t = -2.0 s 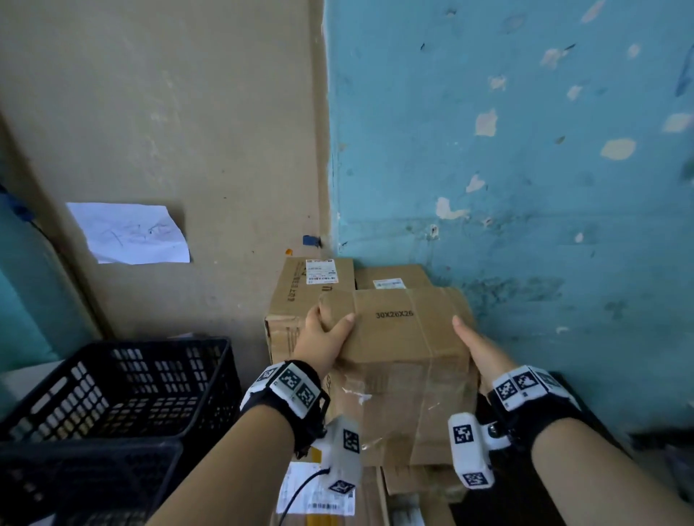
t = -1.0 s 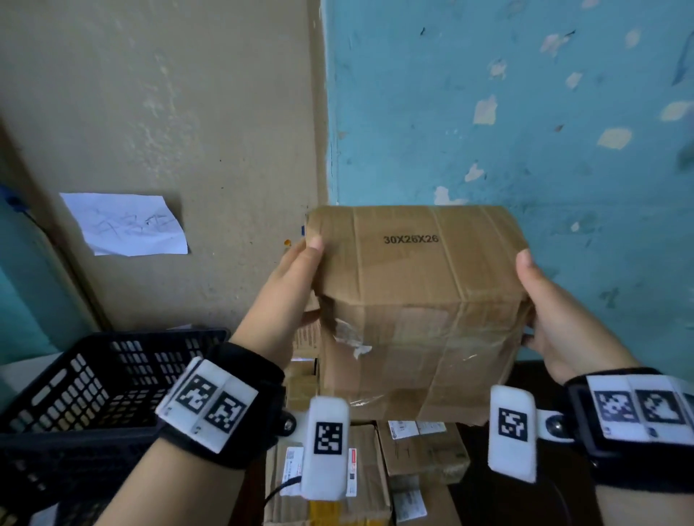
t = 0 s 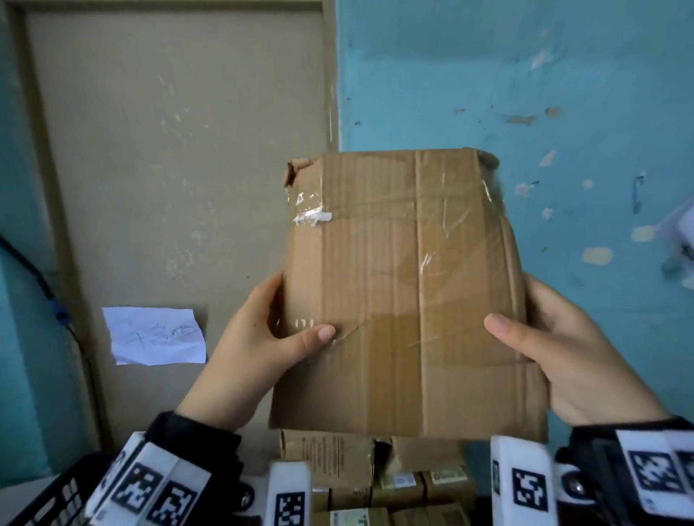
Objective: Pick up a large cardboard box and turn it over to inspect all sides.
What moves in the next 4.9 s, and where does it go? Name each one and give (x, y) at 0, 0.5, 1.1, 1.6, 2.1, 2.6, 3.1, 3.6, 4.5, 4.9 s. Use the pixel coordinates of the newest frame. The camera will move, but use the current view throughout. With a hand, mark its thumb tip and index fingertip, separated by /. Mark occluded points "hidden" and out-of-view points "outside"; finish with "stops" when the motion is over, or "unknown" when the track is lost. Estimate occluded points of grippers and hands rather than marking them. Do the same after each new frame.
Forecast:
large taped cardboard box marked 30X26X26: (403, 295) (407, 259) (402, 207) (379, 191) (359, 187) (370, 175) (386, 185) (419, 190) (399, 186) (385, 187)
left hand: (331, 338)/(306, 272) (340, 326)/(306, 248) (337, 282)/(302, 210) (303, 271)/(274, 206) (261, 234)/(253, 204) (259, 234)/(254, 203) (255, 221)/(263, 199) (301, 226)/(314, 205) (326, 258)/(322, 238) (271, 258)/(311, 266)
right hand: (506, 342)/(472, 274) (467, 292)/(479, 233) (453, 300)/(465, 235) (494, 241)/(460, 211) (461, 252)/(475, 196) (502, 247)/(478, 228) (507, 271)/(451, 246) (479, 279)/(465, 256) (433, 283)/(446, 247) (430, 285)/(448, 246)

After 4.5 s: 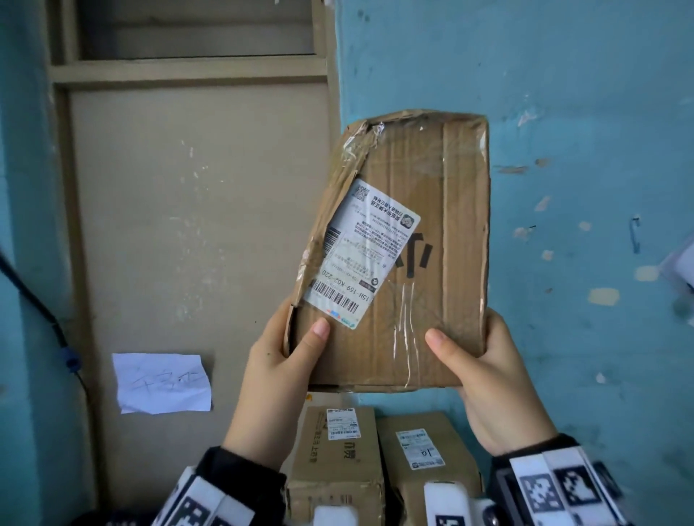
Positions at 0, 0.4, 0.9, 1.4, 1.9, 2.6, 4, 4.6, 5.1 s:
large taped cardboard box marked 30X26X26: (396, 255) (384, 256) (349, 258) (379, 256) (416, 246) (405, 217) (349, 272) (378, 286) (386, 286)
left hand: (331, 319)/(327, 298) (280, 317)/(317, 323) (251, 330)/(281, 322) (258, 318)/(286, 310) (282, 286)/(308, 276) (310, 298)/(317, 286) (258, 349)/(282, 339) (295, 334)/(300, 309) (337, 361)/(327, 309)
right hand: (432, 341)/(444, 302) (429, 344)/(446, 303) (463, 311)/(479, 289) (505, 335)/(447, 324) (514, 334)/(469, 324) (486, 316)/(495, 277) (464, 323)/(464, 289) (429, 367)/(437, 322) (431, 368)/(442, 315)

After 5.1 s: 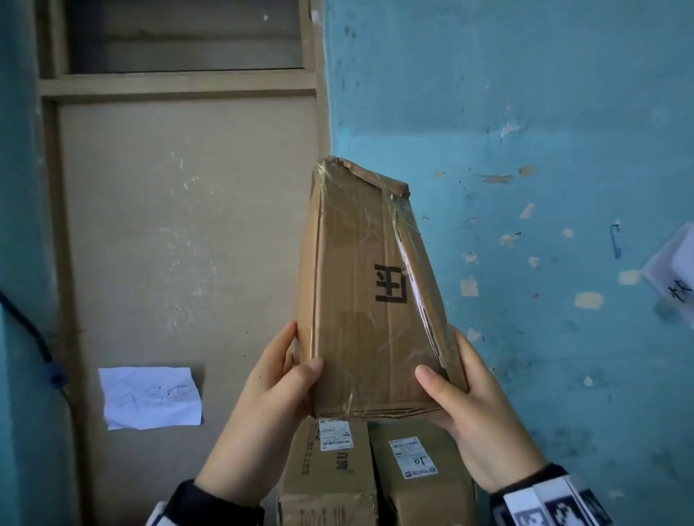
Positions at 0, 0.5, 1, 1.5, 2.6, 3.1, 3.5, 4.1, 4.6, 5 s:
large taped cardboard box marked 30X26X26: (372, 295) (362, 289) (370, 271) (355, 294) (294, 281) (291, 291) (330, 259) (320, 310) (306, 316) (276, 257)
left hand: (323, 370)/(314, 318) (332, 369)/(314, 316) (266, 348)/(289, 311) (263, 425)/(210, 321) (189, 380)/(186, 338) (188, 398)/(200, 361) (165, 360)/(199, 324) (193, 365)/(208, 350) (240, 411)/(255, 379) (210, 365)/(253, 361)
right hand: (416, 375)/(427, 322) (396, 374)/(418, 315) (422, 362)/(429, 318) (507, 343)/(447, 317) (329, 401)/(357, 330) (339, 394)/(360, 333) (402, 372)/(396, 331) (462, 319)/(425, 333) (349, 348)/(362, 285) (323, 411)/(367, 288)

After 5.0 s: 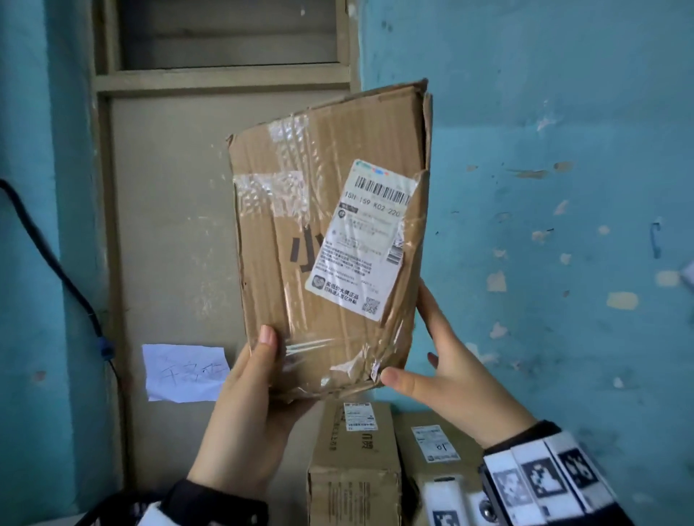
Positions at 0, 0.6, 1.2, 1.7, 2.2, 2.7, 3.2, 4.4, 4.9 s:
large taped cardboard box marked 30X26X26: (331, 241) (399, 254) (409, 289) (408, 313) (401, 297) (383, 318) (350, 290) (332, 312) (308, 355)
left hand: (272, 334)/(307, 333) (363, 351)/(334, 279) (383, 334)/(347, 274) (389, 372)/(358, 300) (334, 362)/(332, 310) (318, 370)/(309, 338) (313, 380)/(251, 330) (158, 343)/(218, 333) (52, 501)/(99, 461)
right hand: (376, 376)/(410, 272) (454, 312)/(439, 257) (430, 329)/(442, 277) (422, 354)/(441, 292) (419, 355)/(444, 279) (409, 386)/(431, 307) (359, 394)/(448, 290) (408, 402)/(421, 343) unknown

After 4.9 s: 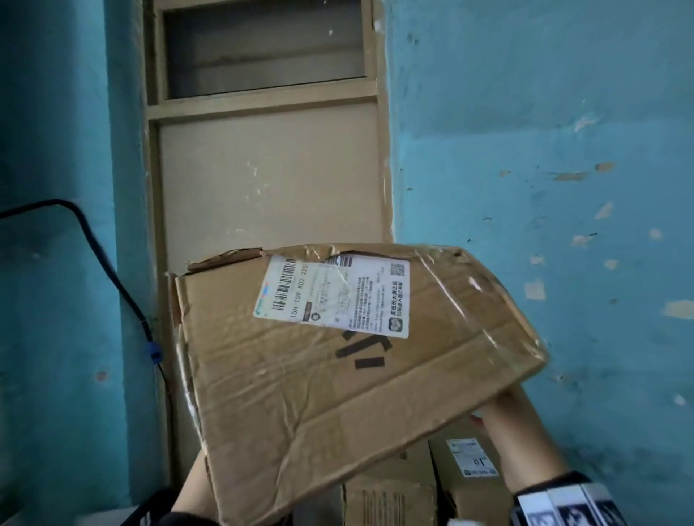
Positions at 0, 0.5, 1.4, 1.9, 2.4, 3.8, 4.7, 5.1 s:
large taped cardboard box marked 30X26X26: (342, 363) (365, 338) (359, 375) (309, 382) (266, 424) (173, 421) (197, 494) outside
left hand: (120, 490)/(156, 457) (262, 424)/(233, 395) (210, 381)/(261, 379) (223, 399)/(229, 393) (157, 419)/(194, 419) (82, 444)/(89, 440) (142, 509)/(149, 500) outside

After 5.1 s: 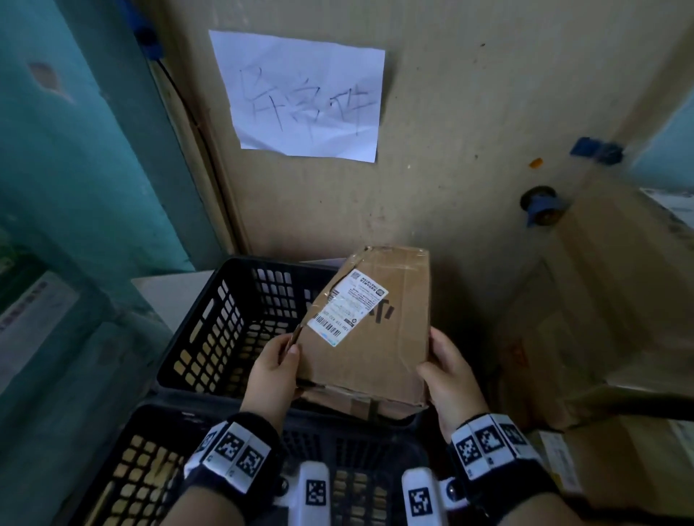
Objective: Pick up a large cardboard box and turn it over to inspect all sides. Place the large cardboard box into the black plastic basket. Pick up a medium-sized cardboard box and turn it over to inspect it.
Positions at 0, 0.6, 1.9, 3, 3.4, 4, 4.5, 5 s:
large taped cardboard box marked 30X26X26: (367, 329) (364, 347) (362, 351) (539, 418) stops
left hand: (291, 346)/(294, 334) (296, 367)/(300, 356) (301, 385)/(302, 364) (651, 357)/(634, 282) outside outside outside outside/(658, 285)
right hand: (406, 359)/(412, 323) (394, 371)/(399, 346) (376, 392)/(381, 378) outside outside outside outside outside

